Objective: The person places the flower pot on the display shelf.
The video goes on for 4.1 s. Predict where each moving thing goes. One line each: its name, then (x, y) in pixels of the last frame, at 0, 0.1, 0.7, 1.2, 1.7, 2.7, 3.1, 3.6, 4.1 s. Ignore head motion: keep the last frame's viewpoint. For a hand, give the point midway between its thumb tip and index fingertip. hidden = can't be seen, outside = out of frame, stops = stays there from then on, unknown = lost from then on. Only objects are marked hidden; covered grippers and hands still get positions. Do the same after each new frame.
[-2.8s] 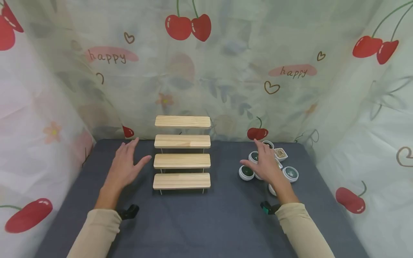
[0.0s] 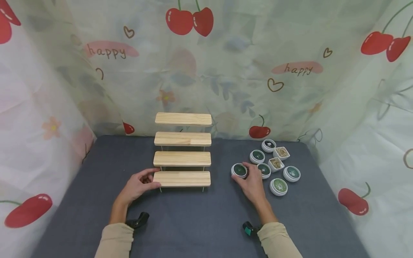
round white pot with dark green top: (239, 171) (240, 171) (233, 164) (220, 162) (200, 164) (171, 173) (168, 174) stops
right hand: (237, 168) (237, 168) (230, 161) (217, 160) (199, 162) (172, 171) (169, 172) (169, 173) (172, 173)

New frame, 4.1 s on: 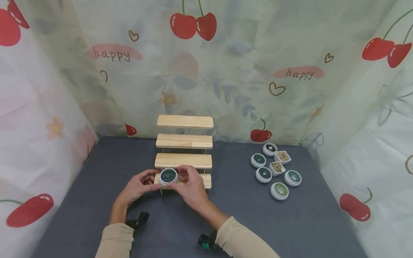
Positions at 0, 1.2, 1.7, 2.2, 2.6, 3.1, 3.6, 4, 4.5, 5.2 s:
round white pot with dark green speckled top: (264, 174) (264, 174) (264, 174) (264, 174) (263, 175) (262, 174) (262, 173) (259, 170) (251, 165) (226, 164)
right hand: (173, 174) (238, 159) (258, 163) (261, 167) (259, 169) (259, 168) (259, 167) (257, 165) (247, 162) (223, 161)

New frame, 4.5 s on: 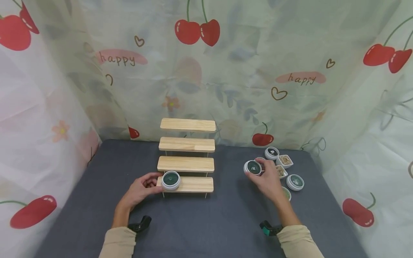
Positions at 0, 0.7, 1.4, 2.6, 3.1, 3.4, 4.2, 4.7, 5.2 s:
round white pot with dark green speckled top: (253, 168) (228, 167) (207, 172) (195, 181) stops
right hand: (249, 165) (225, 164) (205, 170) (194, 178) (195, 179) (195, 179) (212, 172) (239, 166) (267, 168)

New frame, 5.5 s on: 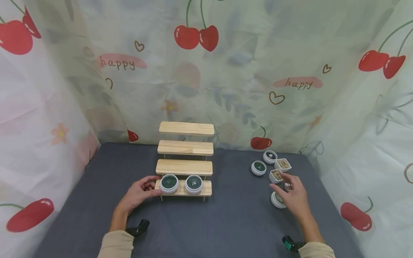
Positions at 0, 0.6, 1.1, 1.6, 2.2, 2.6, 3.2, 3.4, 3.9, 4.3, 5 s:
round white pot with light green top: (279, 199) (279, 199) (280, 197) (280, 197) (276, 195) (266, 188) (249, 177) (244, 172) (226, 163) (209, 162) (185, 159)
right hand: (273, 177) (272, 185) (270, 188) (270, 191) (265, 188) (257, 183) (243, 173) (237, 169) (219, 161) (206, 160) (185, 158)

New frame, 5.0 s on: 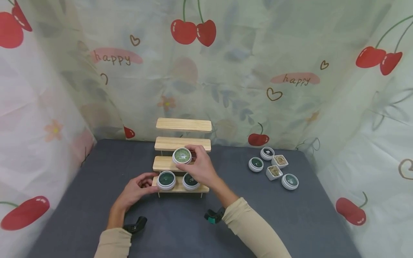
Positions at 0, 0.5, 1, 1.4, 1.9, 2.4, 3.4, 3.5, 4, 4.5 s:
round white pot with light green top: (182, 156) (171, 157) (168, 158) stops
right hand: (182, 155) (172, 156) (169, 157) (169, 157) (169, 157) (178, 153) (228, 148) (232, 148) (250, 154) (252, 157)

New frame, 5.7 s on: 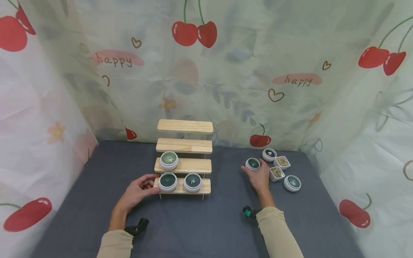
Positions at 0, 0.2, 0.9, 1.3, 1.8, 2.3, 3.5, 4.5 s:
round white pot with dark green top: (253, 165) (252, 165) (252, 165) (251, 164) (247, 155) (236, 152) (199, 159) (195, 160)
right hand: (250, 162) (250, 163) (250, 164) (250, 162) (245, 154) (235, 151) (200, 159) (196, 160)

